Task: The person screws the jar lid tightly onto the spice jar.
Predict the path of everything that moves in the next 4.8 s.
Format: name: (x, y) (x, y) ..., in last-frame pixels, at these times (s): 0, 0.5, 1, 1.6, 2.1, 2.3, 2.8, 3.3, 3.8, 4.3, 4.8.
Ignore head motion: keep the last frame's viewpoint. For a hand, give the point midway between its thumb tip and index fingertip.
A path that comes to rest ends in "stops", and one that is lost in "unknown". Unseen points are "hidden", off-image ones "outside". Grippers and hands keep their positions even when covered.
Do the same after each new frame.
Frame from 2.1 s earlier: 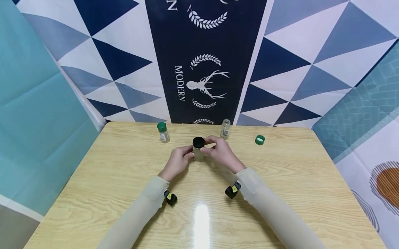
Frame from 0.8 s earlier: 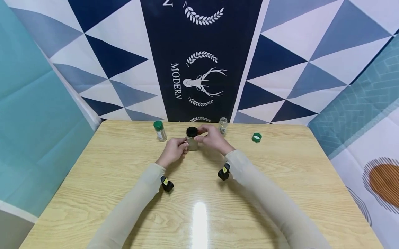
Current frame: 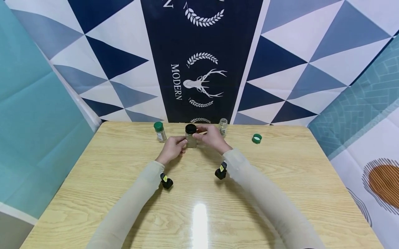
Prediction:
clear glass spice jar: (223, 128) (223, 128) (223, 128) (223, 128) (223, 128) (223, 128) (223, 128) (223, 128) (222, 129) (222, 131) (221, 137)
left hand: (193, 139) (193, 138) (193, 139) (191, 145) (196, 146) (200, 148) (206, 148) (207, 148) (204, 149) stops
right hand: (200, 132) (200, 130) (200, 129) (206, 131) (217, 125) (221, 120) (234, 109) (235, 115) (229, 123) (229, 126) (228, 133)

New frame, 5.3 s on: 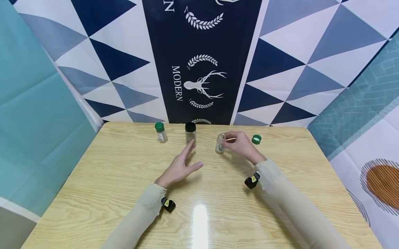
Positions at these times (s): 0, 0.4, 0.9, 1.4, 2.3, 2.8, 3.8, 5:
clear glass spice jar: (220, 144) (220, 147) (217, 153) (213, 160) (211, 162) (210, 163) (208, 166) (204, 173)
left hand: (204, 150) (205, 150) (209, 151) (215, 160) (216, 169) (215, 169) (213, 173) (210, 180)
right hand: (228, 140) (227, 143) (223, 150) (219, 157) (217, 160) (216, 161) (215, 166) (212, 173)

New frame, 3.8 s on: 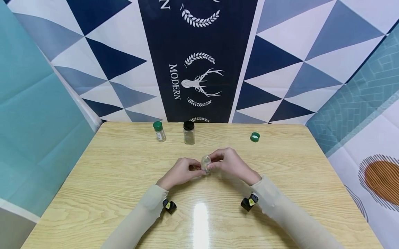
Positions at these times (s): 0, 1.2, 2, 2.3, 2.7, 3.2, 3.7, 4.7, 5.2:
clear glass spice jar: (206, 165) (202, 172) (199, 175) stops
left hand: (212, 172) (208, 178) (205, 181) stops
right hand: (213, 164) (210, 171) (207, 173) (206, 172) (208, 174) (208, 173) (218, 170) (259, 146) (260, 135)

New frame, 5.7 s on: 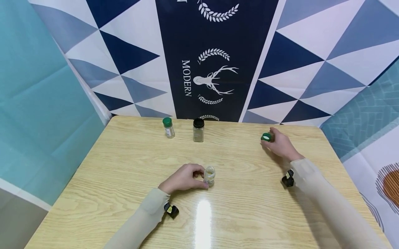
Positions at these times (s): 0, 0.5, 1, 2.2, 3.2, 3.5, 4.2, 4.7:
green jar lid: (267, 137) (268, 137) (261, 142) (234, 158) (229, 165) (229, 165) (230, 168) (228, 169)
right hand: (273, 134) (272, 135) (266, 141) (239, 159) (234, 165) (234, 166) (234, 170) (231, 170)

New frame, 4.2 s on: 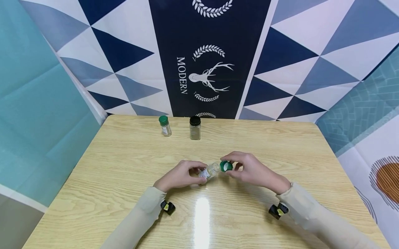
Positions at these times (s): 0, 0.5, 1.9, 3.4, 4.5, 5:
green jar lid: (226, 165) (225, 166) (219, 168) stops
right hand: (230, 167) (227, 167) (225, 170) (225, 169) (225, 169) (222, 166)

